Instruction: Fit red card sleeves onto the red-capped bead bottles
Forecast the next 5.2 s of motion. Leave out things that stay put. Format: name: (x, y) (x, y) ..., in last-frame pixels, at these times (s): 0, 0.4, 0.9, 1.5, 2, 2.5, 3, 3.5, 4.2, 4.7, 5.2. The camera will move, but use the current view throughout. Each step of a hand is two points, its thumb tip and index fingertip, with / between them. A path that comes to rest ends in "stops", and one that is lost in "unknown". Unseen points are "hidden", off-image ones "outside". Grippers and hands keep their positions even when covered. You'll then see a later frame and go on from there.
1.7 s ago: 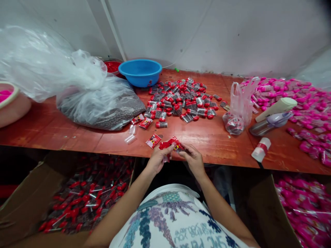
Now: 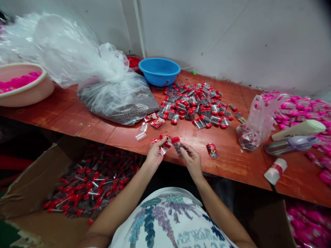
stack of red card sleeves: (165, 144) (166, 143) (165, 143) (166, 141) (169, 143) (173, 142) (174, 143) (175, 143) (178, 147) (179, 149) (171, 142)
red-capped bead bottle: (178, 145) (182, 146) (182, 148) (183, 151) (181, 151) (186, 150) (189, 152) (187, 152) (190, 152) (212, 149) (212, 149)
left hand: (167, 137)/(165, 137) (174, 141)/(170, 137) (174, 142)/(170, 133) (176, 142)/(171, 134) (183, 149)/(176, 135) (185, 145)/(181, 143) (185, 149)/(181, 141) (187, 152)/(183, 142) (190, 154)/(185, 142) (187, 149)/(183, 142) (175, 139)/(172, 137)
right hand: (182, 149)/(180, 143) (187, 150)/(185, 144) (189, 152)/(186, 146) (188, 154)/(185, 147) (188, 154)/(184, 149) (192, 153)/(188, 149) (194, 153)/(190, 149) (191, 154)/(188, 149) (190, 159)/(189, 147) (194, 155)/(194, 149) (193, 131)/(189, 128)

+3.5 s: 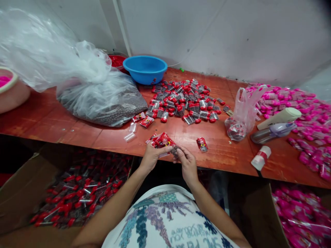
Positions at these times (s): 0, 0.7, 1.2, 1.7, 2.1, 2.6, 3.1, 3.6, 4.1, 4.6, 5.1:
stack of red card sleeves: (161, 141) (166, 145) (168, 146) (158, 140) (155, 142) (159, 143) (160, 141) (158, 137) (161, 138) (162, 139) (163, 140)
red-capped bead bottle: (173, 149) (177, 149) (199, 144) stops
red-capped bead bottle: (188, 119) (188, 119) (188, 119) (188, 119) (183, 126) (172, 142) (172, 145) (172, 144) (176, 146) (178, 147) (177, 149)
left hand: (173, 148)/(170, 139) (177, 150)/(172, 139) (174, 145)/(171, 139) (162, 137)/(159, 135) (157, 134)/(156, 135) (159, 133)/(158, 135) (163, 133)/(160, 134) (170, 140)/(164, 133) (173, 144)/(167, 131) (174, 146)/(169, 133) (175, 148)/(171, 134)
right hand: (179, 151)/(176, 146) (178, 155)/(177, 144) (182, 151)/(182, 145) (180, 127)/(177, 125) (183, 129)/(181, 126) (173, 146)/(173, 138) (172, 150)/(172, 141) (175, 152)/(174, 142) (179, 153)/(178, 143) stops

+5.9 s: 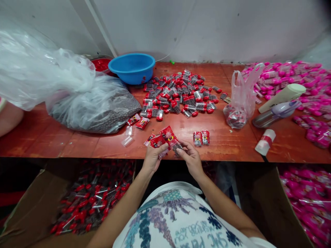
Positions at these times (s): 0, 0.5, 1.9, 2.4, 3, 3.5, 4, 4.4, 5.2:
stack of red card sleeves: (158, 143) (157, 145) (162, 144) (163, 143) (158, 143) (164, 145) (165, 144) (170, 146) (168, 146)
red-capped bead bottle: (175, 145) (176, 146) (176, 148) (176, 147) (176, 148) (177, 146) (177, 145) (180, 145) (190, 142)
left hand: (169, 144)/(165, 138) (166, 143)/(164, 140) (177, 149)/(172, 146) (178, 147)/(171, 145) (173, 147)/(167, 142) (178, 150)/(172, 142) (178, 148)/(172, 140) (183, 149)/(177, 143) (175, 142)/(171, 137)
right hand: (179, 150)/(178, 141) (176, 152)/(178, 143) (179, 153)/(178, 147) (178, 153)/(179, 143) (177, 157)/(178, 144) (179, 154)/(180, 142) (180, 153)/(181, 148) (182, 154)/(183, 146) (191, 145)/(193, 137)

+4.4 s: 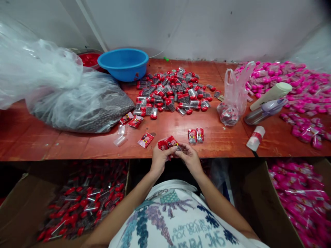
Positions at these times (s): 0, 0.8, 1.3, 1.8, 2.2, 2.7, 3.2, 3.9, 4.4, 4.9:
stack of red card sleeves: (163, 145) (161, 145) (157, 140) (152, 140) (150, 141) (152, 143) (150, 141) (150, 140) (153, 142) (155, 143)
red-capped bead bottle: (174, 144) (184, 140) stops
red-capped bead bottle: (181, 110) (181, 110) (181, 110) (177, 112) (173, 120) (166, 140) (165, 145) (168, 145) stops
left hand: (177, 147)/(171, 141) (169, 140)/(165, 135) (163, 138)/(160, 135) (157, 135)/(155, 134) (154, 135)/(150, 134) (155, 135)/(152, 135) (156, 137)/(152, 135) (164, 143)/(158, 132) (167, 146)/(162, 135) (171, 147)/(167, 144)
right hand: (176, 152)/(177, 144) (185, 143)/(187, 136) (168, 139)/(164, 132) (177, 118)/(177, 114) (175, 124)/(173, 120) (168, 146)/(168, 138) (168, 151)/(166, 142) (174, 152)/(171, 143) (174, 151)/(171, 145) (171, 152)/(169, 143)

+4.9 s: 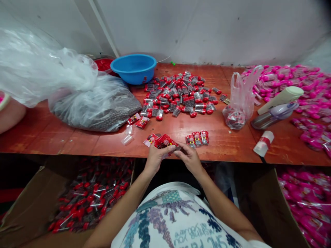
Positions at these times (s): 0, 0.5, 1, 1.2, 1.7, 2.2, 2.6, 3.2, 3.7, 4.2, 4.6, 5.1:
stack of red card sleeves: (161, 143) (168, 147) (166, 149) (167, 149) (159, 141) (148, 140) (151, 141) (153, 143) (149, 138) (150, 137) (153, 137) (155, 138)
red-capped bead bottle: (174, 145) (180, 142) (197, 137) (197, 136) (200, 136) stops
red-capped bead bottle: (177, 111) (177, 111) (177, 111) (177, 111) (177, 111) (172, 110) (166, 133) (164, 140) (166, 142) (167, 142) stops
left hand: (175, 147)/(171, 144) (177, 146)/(176, 143) (173, 146)/(171, 141) (172, 146)/(171, 143) (167, 140)/(163, 138) (151, 133)/(149, 133) (152, 134)/(149, 133) (155, 135)/(152, 135) (158, 136)/(154, 133) (161, 135)/(156, 131) (165, 138)/(162, 135) (169, 141)/(165, 137)
right hand: (175, 152)/(174, 143) (186, 149)/(186, 149) (199, 142)/(201, 143) (201, 141)/(204, 143) (168, 143)/(166, 137) (171, 113)/(175, 108) (167, 134)/(165, 127) (166, 143)/(165, 135) (167, 146)/(166, 138) (171, 148)/(167, 139) (173, 145)/(171, 138) (173, 146)/(171, 139)

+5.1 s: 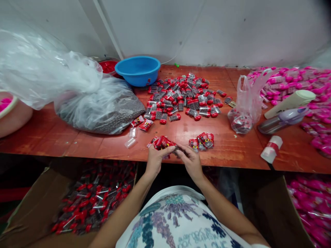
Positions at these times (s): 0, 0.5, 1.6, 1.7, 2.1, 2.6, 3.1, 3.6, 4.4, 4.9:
stack of red card sleeves: (160, 143) (160, 143) (169, 148) (166, 148) (153, 148) (149, 147) (147, 150) (151, 150) (152, 151) (150, 152)
red-capped bead bottle: (173, 147) (176, 150) (198, 141) stops
red-capped bead bottle: (175, 117) (175, 117) (175, 117) (175, 117) (175, 117) (175, 117) (175, 127) (169, 146) (171, 149) (169, 150)
left hand: (174, 147)/(170, 142) (173, 147)/(170, 145) (176, 147)/(173, 144) (173, 147)/(170, 143) (159, 144)/(157, 141) (153, 143)/(151, 141) (149, 142)/(147, 142) (152, 142)/(149, 142) (159, 147)/(155, 143) (165, 157)/(156, 142)
right hand: (178, 152)/(176, 144) (178, 152)/(177, 144) (180, 150)/(177, 142) (178, 148)/(174, 140) (167, 145)/(160, 138) (164, 131)/(162, 129) (170, 132)/(170, 128) (167, 156)/(166, 145) (172, 158)/(170, 147) (175, 160)/(171, 151)

